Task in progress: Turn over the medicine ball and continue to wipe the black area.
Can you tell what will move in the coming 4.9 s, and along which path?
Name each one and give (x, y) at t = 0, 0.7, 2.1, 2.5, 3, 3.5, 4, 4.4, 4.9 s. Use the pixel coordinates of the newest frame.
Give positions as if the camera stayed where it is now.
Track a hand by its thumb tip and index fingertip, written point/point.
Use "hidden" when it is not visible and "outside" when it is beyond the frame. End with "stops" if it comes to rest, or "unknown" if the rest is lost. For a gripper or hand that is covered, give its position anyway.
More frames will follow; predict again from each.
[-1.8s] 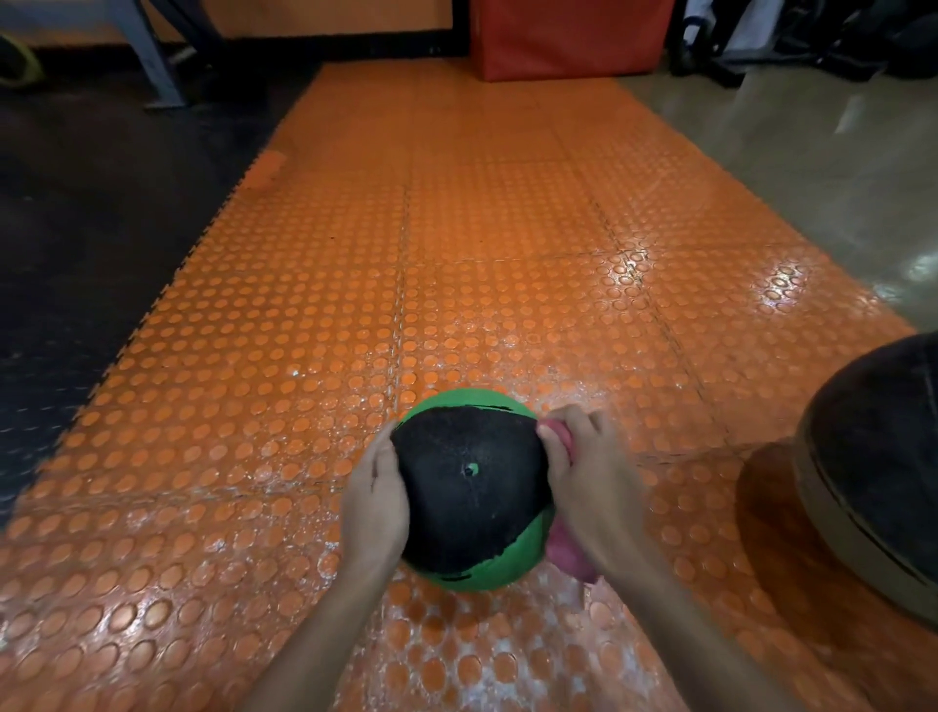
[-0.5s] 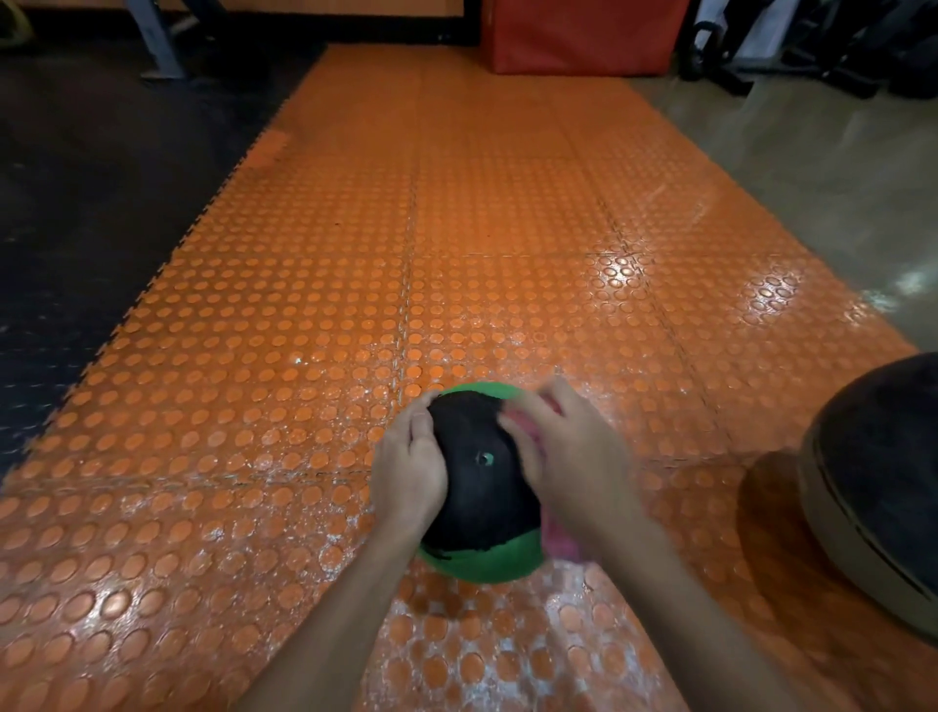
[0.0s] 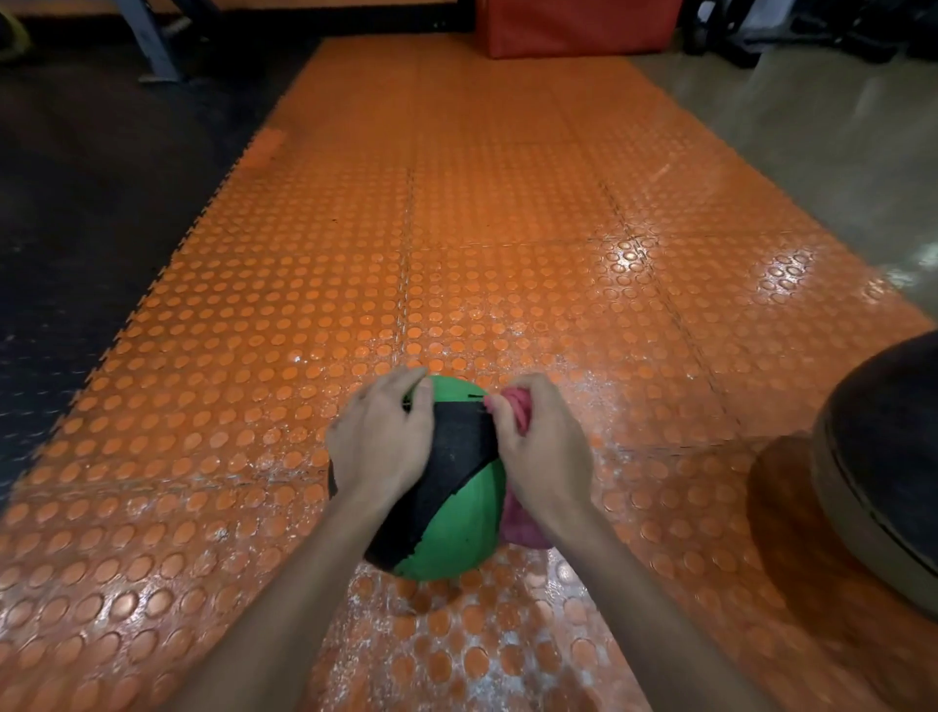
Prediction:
green and black 2 kg medicine ball: (428, 477) (417, 476) (375, 492) (394, 500) (422, 512) (413, 513) stops
pink cloth: (520, 484) (441, 444) (405, 430) (488, 537) (533, 544) (471, 520) (476, 502) (457, 512) (454, 511)
left hand: (419, 367)/(418, 347) (371, 380)/(388, 362) (285, 432)/(305, 424) unknown
right hand: (495, 385)/(499, 384) (421, 431)/(425, 432) (382, 409)/(384, 413) (468, 442)/(462, 456) (520, 445)/(499, 438) (390, 479)/(401, 478) (404, 467)/(415, 471) (392, 534)/(399, 518) (402, 534)/(410, 518)

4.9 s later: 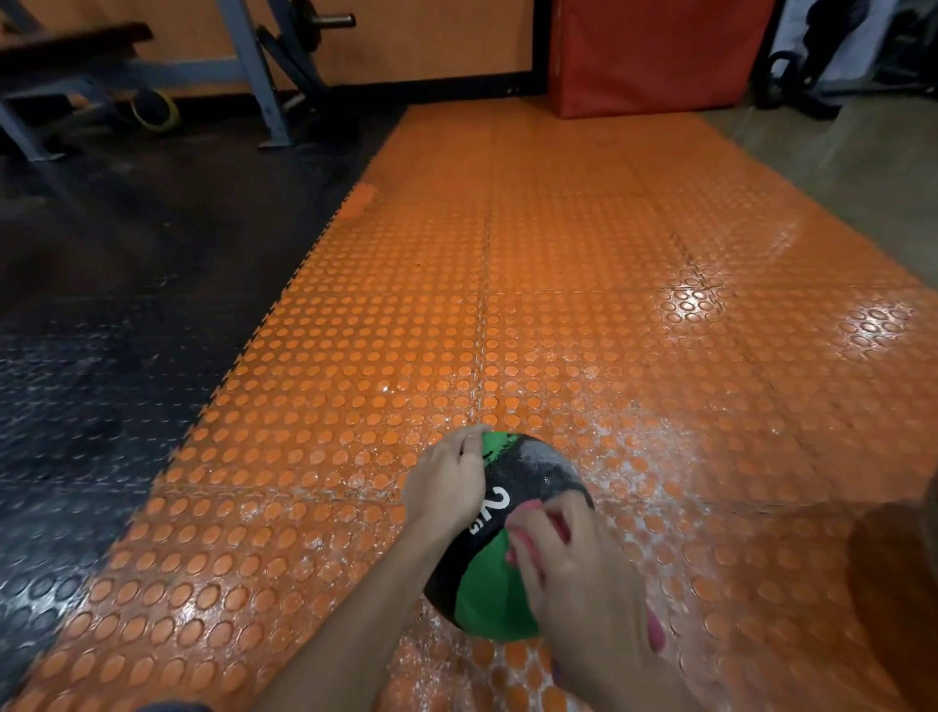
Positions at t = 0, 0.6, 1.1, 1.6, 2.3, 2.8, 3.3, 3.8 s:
green and black 2 kg medicine ball: (504, 534) (533, 487) (528, 473) (525, 478) (538, 467) (516, 465) (531, 463) (504, 461)
pink cloth: (550, 540) (586, 460) (573, 455) (627, 569) (603, 466) (584, 458) (577, 477) (537, 456)
left hand: (474, 423)/(487, 410) (500, 394)/(488, 385) (476, 391)/(493, 413) (492, 382)/(487, 349) (519, 372)/(525, 365) (479, 380)/(496, 374) (485, 376)/(500, 366) (455, 381)/(477, 373)
right hand: (502, 556)/(508, 543) (547, 394)/(549, 394) (527, 385)/(534, 375) (604, 511)/(601, 486) (575, 397)/(580, 399) (526, 433)/(533, 426) (541, 471)/(540, 475) (502, 421)/(507, 420)

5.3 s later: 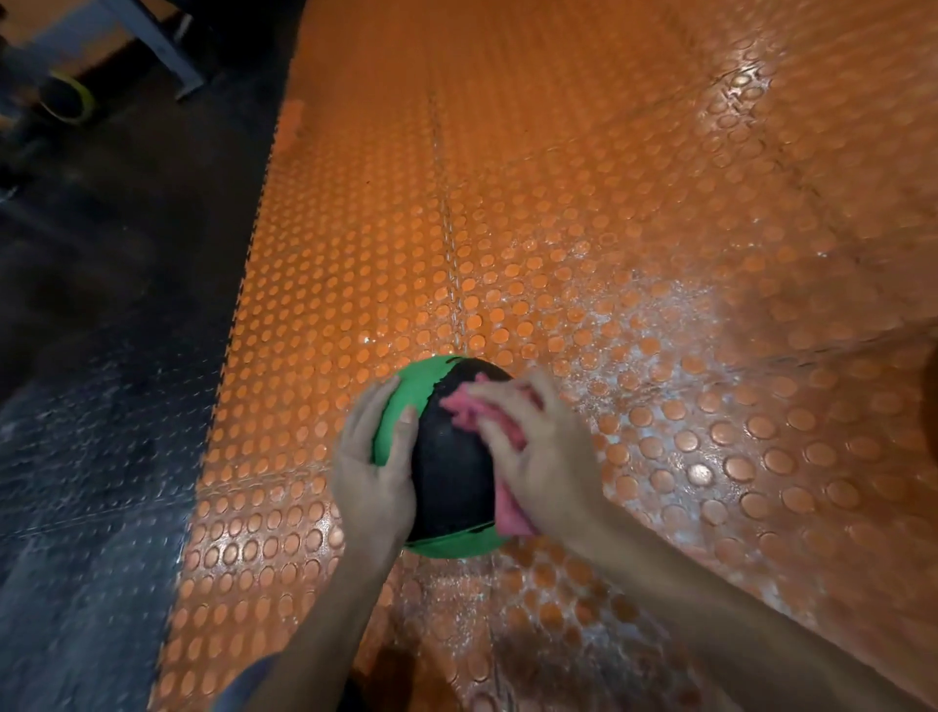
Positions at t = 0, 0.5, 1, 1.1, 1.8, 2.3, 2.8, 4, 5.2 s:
green and black 2 kg medicine ball: (453, 457) (447, 479) (441, 502) (438, 501) (440, 501) (442, 500) (436, 494) (446, 457) (464, 432)
pink cloth: (495, 443) (497, 464) (561, 461) (551, 469) (541, 456) (533, 445) (479, 538) (504, 486) (476, 448)
right hand: (469, 408)/(455, 382) (469, 434)/(456, 405) (539, 385)/(525, 381) (507, 402)/(506, 397) (503, 386)/(504, 394) (489, 373)/(495, 389) (440, 517)/(432, 507) (470, 448)/(471, 431) (425, 466)/(430, 440)

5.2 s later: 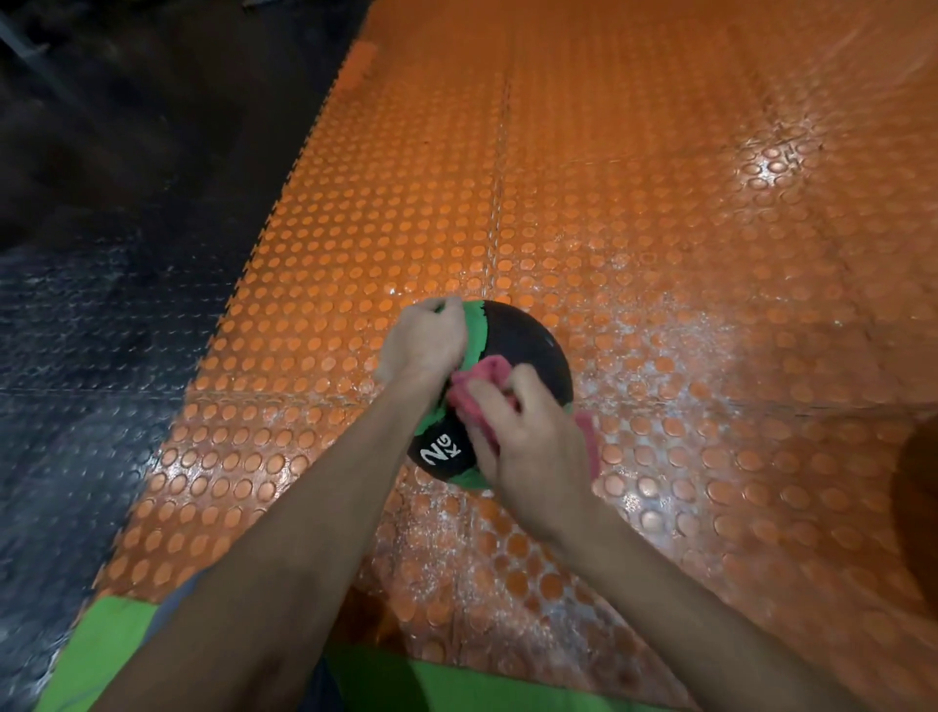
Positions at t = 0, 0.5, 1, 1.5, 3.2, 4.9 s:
green and black 2 kg medicine ball: (484, 393) (492, 393) (495, 390) (488, 394) (468, 383) (556, 379)
pink cloth: (506, 404) (560, 394) (548, 422) (580, 423) (607, 347) (648, 449)
left hand: (452, 287)/(456, 295) (490, 281)/(487, 285) (484, 276)/(479, 283) (468, 277)/(468, 280) (432, 281)/(429, 256) (527, 271)/(514, 259)
right hand: (455, 408)/(463, 386) (539, 367)/(544, 343) (530, 406)/(533, 379) (579, 360)/(573, 355) (549, 287)/(545, 282) (684, 368)/(622, 373)

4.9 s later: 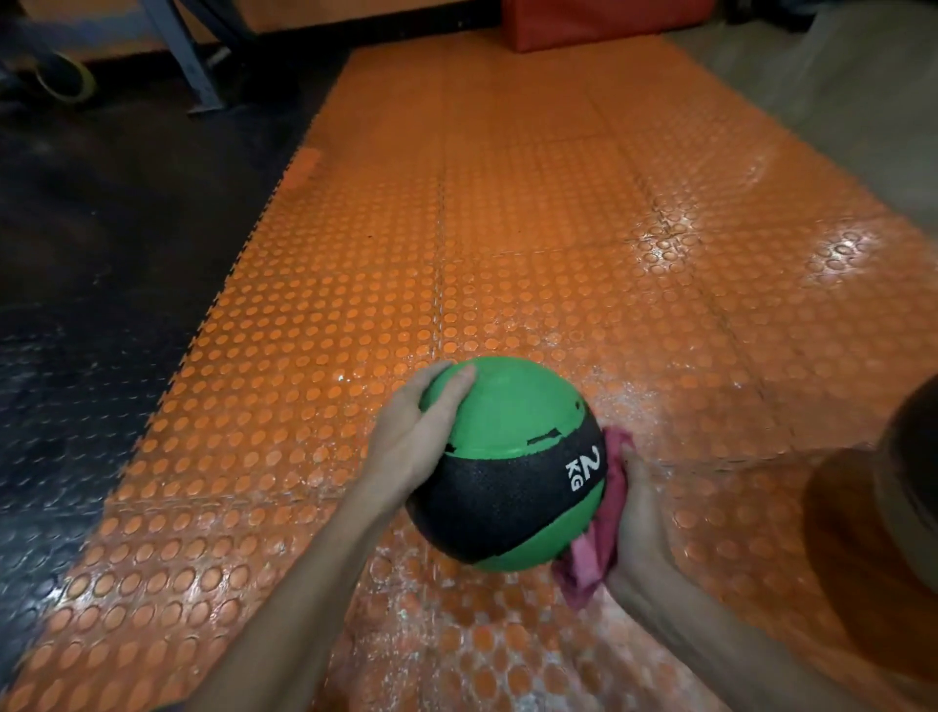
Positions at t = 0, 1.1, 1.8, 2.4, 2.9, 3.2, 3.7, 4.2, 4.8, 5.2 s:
green and black 2 kg medicine ball: (506, 462) (523, 451) (521, 452) (513, 450) (518, 453) (514, 456) (510, 459) (508, 457) (491, 471) (490, 477)
pink cloth: (595, 523) (601, 417) (569, 396) (563, 412) (573, 414) (581, 443) (577, 468) (557, 486) (545, 476) (543, 472)
left hand: (470, 367)/(458, 353) (495, 373)/(497, 352) (473, 368)/(482, 354) (480, 361)/(488, 349) (486, 365)/(492, 352) (481, 368)/(489, 355) (465, 375)/(475, 360) (449, 377)/(466, 362) (418, 417)/(425, 391) (449, 371)/(445, 374)
right hand: (615, 443)/(564, 450) (527, 387)/(526, 380) (506, 341)/(502, 334) (526, 376)/(534, 361) (524, 342)/(529, 336) (525, 447)/(533, 426) (507, 481)/(513, 458) (483, 490)/(487, 474) (473, 491)/(476, 458) (483, 487)/(477, 466)

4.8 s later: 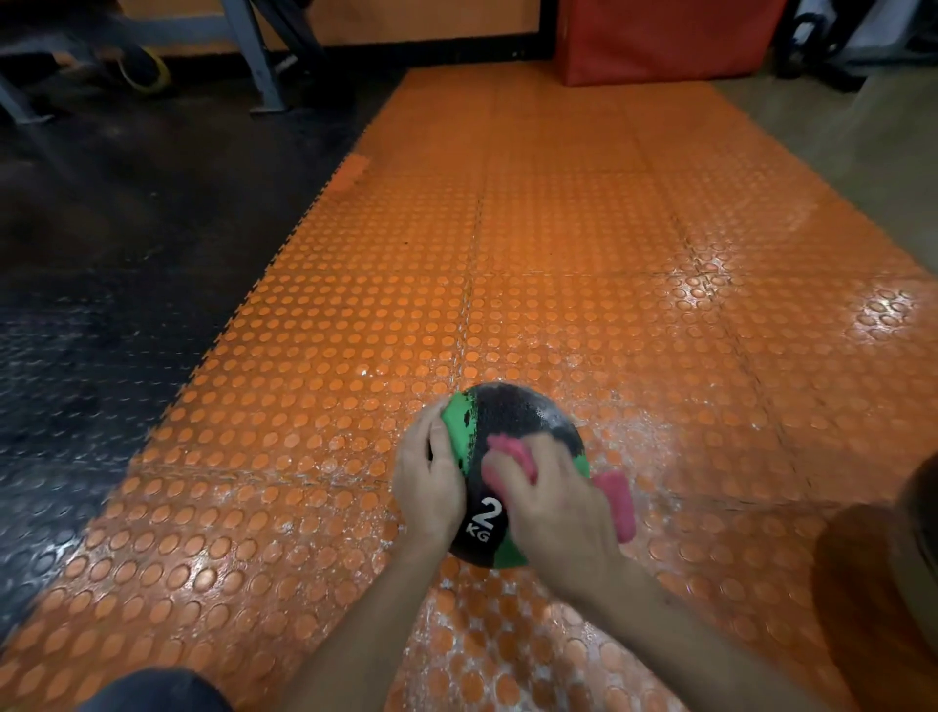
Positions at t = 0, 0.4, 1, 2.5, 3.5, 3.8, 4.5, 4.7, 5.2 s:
green and black 2 kg medicine ball: (503, 476) (500, 483) (494, 488) (499, 500) (501, 507) (504, 513) (493, 517) (497, 517) (509, 519)
pink cloth: (557, 484) (554, 481) (560, 470) (568, 484) (565, 502) (531, 425) (548, 496) (578, 479) (578, 467)
left hand: (439, 414)/(448, 390) (473, 375)/(468, 378) (464, 391)/(475, 398) (457, 407)/(457, 390) (444, 416)/(450, 397) (436, 430)/(443, 407) (443, 420)/(464, 407) (442, 425)/(464, 412) (497, 410)/(496, 398)
right hand: (485, 490)/(492, 458) (495, 488)/(492, 467) (536, 451)/(538, 442) (506, 482)/(516, 457) (505, 513)/(499, 494) (458, 393)/(457, 404) (492, 493)/(477, 492) (525, 435)/(516, 427) (564, 460)/(554, 455)

